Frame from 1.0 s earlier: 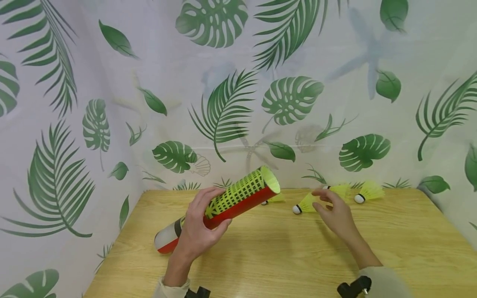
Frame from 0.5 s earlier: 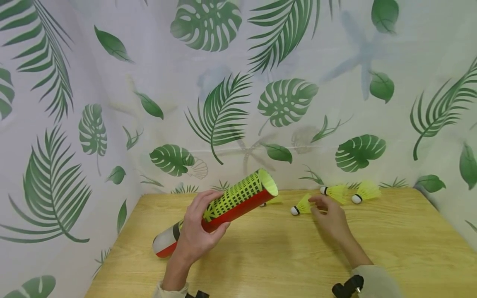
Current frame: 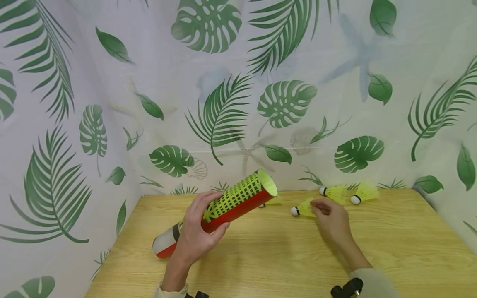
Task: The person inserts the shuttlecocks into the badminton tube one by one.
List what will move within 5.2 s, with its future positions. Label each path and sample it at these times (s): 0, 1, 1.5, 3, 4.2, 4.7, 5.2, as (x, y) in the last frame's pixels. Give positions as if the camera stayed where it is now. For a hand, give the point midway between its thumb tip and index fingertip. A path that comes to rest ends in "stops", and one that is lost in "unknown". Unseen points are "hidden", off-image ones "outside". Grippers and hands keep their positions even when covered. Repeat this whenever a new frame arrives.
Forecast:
yellow shuttlecock: (304, 209) (308, 191) (310, 181) (275, 181) (273, 182) (270, 182) (269, 181)
right hand: (313, 200) (320, 188) (324, 181) (290, 185) (279, 192) stops

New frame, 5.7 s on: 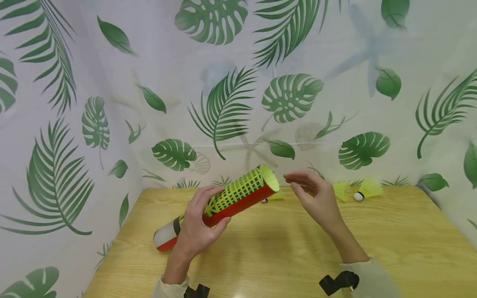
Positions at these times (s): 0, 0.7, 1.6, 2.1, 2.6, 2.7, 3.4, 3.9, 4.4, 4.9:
yellow shuttlecock: (274, 196) (274, 196) (275, 198) (282, 190) (291, 183) (293, 184) (300, 183) (302, 177) (285, 179) (278, 180)
right hand: (292, 177) (283, 184) (283, 188) (291, 184) (302, 180) (304, 180) (314, 181) (318, 177) (303, 180) (294, 183)

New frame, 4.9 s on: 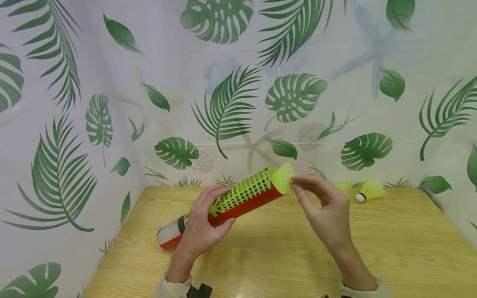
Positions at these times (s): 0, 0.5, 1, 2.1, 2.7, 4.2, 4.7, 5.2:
right hand: (297, 182) (291, 186) (288, 188) (287, 190) (329, 177) (340, 188) (345, 187) (350, 184)

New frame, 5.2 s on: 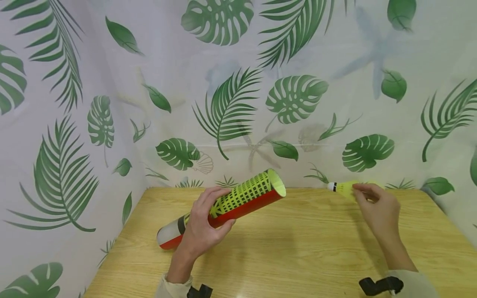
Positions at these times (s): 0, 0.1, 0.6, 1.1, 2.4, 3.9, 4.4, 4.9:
yellow shuttlecock: (344, 188) (344, 186) (346, 180) (329, 179) (283, 182) (278, 181) (281, 186) hidden
right hand: (352, 185) (353, 184) (358, 180) (342, 179) (293, 189) (285, 193) (294, 188) (335, 181)

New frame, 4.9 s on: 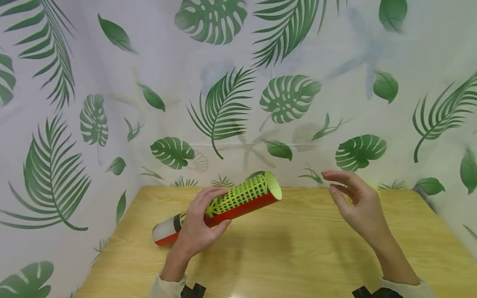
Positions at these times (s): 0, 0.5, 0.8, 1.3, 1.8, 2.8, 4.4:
yellow shuttlecock: (364, 193) (364, 193) (364, 193) (364, 193) (363, 193) (372, 184) (337, 175)
right hand: (328, 180) (354, 178) (362, 180) (365, 184) (364, 187) (379, 180) (349, 180)

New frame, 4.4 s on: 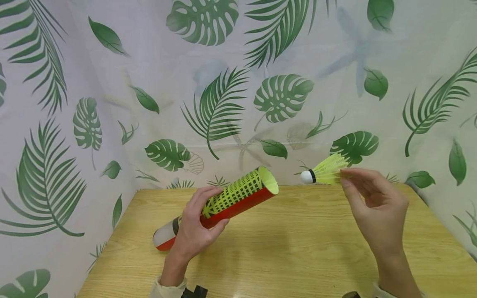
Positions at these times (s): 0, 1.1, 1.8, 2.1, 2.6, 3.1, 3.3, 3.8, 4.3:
red and green shuttlecock tube: (216, 209) (220, 210) (221, 210) (221, 210) (220, 210) (220, 210) (222, 212) (237, 223) hidden
yellow shuttlecock: (326, 171) (276, 179) (278, 181) (277, 179) (272, 179) (273, 177) hidden hidden hidden
left hand: (235, 199) (238, 201) (240, 202) (241, 203) (240, 202) (240, 202) (245, 204) (265, 214) unknown
right hand: (343, 176) (291, 184) (283, 189) (282, 191) (280, 191) (281, 190) (287, 190) (311, 194) unknown

